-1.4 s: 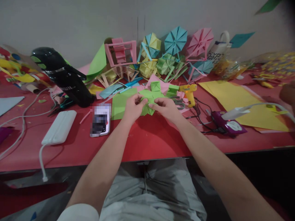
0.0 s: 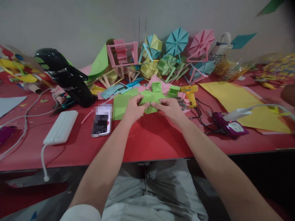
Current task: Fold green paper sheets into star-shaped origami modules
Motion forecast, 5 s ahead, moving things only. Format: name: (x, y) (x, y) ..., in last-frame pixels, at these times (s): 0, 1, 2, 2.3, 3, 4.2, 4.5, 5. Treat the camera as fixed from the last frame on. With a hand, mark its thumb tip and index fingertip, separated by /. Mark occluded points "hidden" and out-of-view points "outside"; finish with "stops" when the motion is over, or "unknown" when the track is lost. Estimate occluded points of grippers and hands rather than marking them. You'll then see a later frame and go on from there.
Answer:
right hand: (150, 103)/(160, 111) (153, 101)/(154, 101) (153, 103)/(151, 99) (153, 103)/(151, 102) (153, 103)/(153, 100) (152, 103)/(154, 105) (152, 103)/(152, 100) (153, 104)/(151, 100)

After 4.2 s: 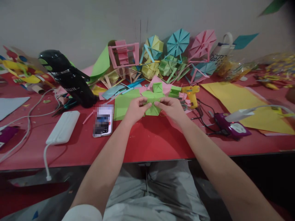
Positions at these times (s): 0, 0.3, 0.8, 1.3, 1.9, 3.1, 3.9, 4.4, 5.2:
left hand: (153, 105)/(150, 104) (154, 105)/(151, 101) (150, 104)/(151, 101) (151, 98)/(151, 101) (149, 104)/(144, 99) (151, 106)/(150, 101) (151, 105)/(152, 103) (145, 114)/(150, 112) (146, 112)/(144, 115)
right hand: (154, 103)/(155, 105) (153, 104)/(153, 101) (154, 105)/(152, 101) (156, 105)/(152, 102) (154, 101)/(158, 98) (152, 106)/(154, 100) (153, 106)/(154, 108) (155, 112)/(152, 112) (153, 112)/(155, 114)

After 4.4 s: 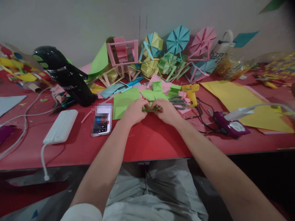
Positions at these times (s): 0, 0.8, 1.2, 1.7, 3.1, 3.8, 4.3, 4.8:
folded green origami module: (151, 109) (149, 109) (148, 109) (149, 109) (151, 106) (153, 105) (154, 103) (156, 104)
left hand: (144, 112)/(149, 111) (146, 111)/(143, 114) (145, 112)/(143, 112) (145, 112)/(146, 113) (147, 103)/(148, 106) (150, 104)/(152, 104) (147, 100)/(148, 102) (159, 106)/(157, 103)
right hand: (154, 111)/(152, 110) (152, 110)/(154, 113) (152, 111)/(152, 111) (151, 112)/(149, 115) (154, 103)/(154, 107) (154, 101)/(156, 106) (156, 97)/(161, 101) (155, 98)/(159, 105)

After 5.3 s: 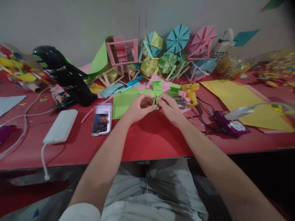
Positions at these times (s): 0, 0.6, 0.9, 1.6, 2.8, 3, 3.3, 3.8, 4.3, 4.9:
folded green origami module: (155, 103) (154, 105) (154, 105) (152, 108) (156, 106) (155, 105) (157, 104) (150, 103) stops
left hand: (157, 108)/(154, 100) (152, 104)/(155, 98) (153, 99)/(155, 101) (153, 103)/(149, 107) (157, 105)/(155, 102) (155, 104)/(154, 103) (155, 104)/(155, 101) (148, 99)/(149, 99) (148, 101)/(150, 101) (148, 100)/(147, 99)
right hand: (156, 98)/(159, 105) (157, 103)/(158, 106) (156, 102)/(157, 104) (151, 104)/(152, 108) (158, 95)/(162, 105) (159, 95)/(162, 104) (159, 94)/(161, 103) (152, 101)/(154, 101) stops

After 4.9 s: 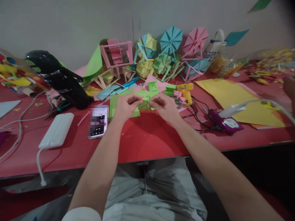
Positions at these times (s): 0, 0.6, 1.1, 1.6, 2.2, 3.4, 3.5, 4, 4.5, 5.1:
folded green origami module: (146, 103) (146, 102) (147, 101) (145, 99) (146, 102) (147, 112) (147, 113) (148, 113) (148, 110) (147, 102)
left hand: (144, 102)/(143, 101) (144, 103)/(142, 93) (145, 102)/(145, 97) (146, 103)/(142, 92) (144, 104)/(148, 96) (147, 108)/(143, 104) (147, 108)/(144, 105) (148, 108)/(144, 105) (149, 106)/(144, 105) (145, 100)/(143, 99)
right hand: (149, 102)/(151, 104) (148, 103)/(150, 103) (148, 103)/(149, 100) (148, 103)/(151, 102) (146, 104)/(150, 103) (147, 106)/(147, 107) (147, 106)/(147, 107) (146, 105)/(149, 110) (148, 102)/(151, 106) (150, 99)/(152, 101)

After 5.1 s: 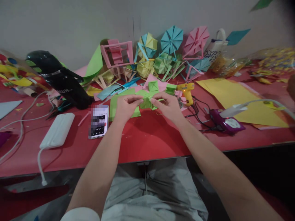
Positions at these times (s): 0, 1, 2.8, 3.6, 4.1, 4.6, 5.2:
folded green origami module: (147, 103) (148, 103) (143, 110) hidden hidden hidden hidden
green paper sheet: (117, 104) (117, 104) (117, 104) (136, 93) (146, 100) (140, 105) (141, 92)
left hand: (145, 100)/(143, 99) (147, 103)/(147, 101) (144, 103)/(142, 105) (141, 101)/(140, 98) (136, 102)/(127, 92) unknown
right hand: (151, 99)/(152, 101) (149, 102)/(153, 102) (144, 108)/(145, 107) (143, 95)/(141, 99) (151, 96)/(149, 94) (149, 108)/(138, 102) (146, 96)/(146, 94)

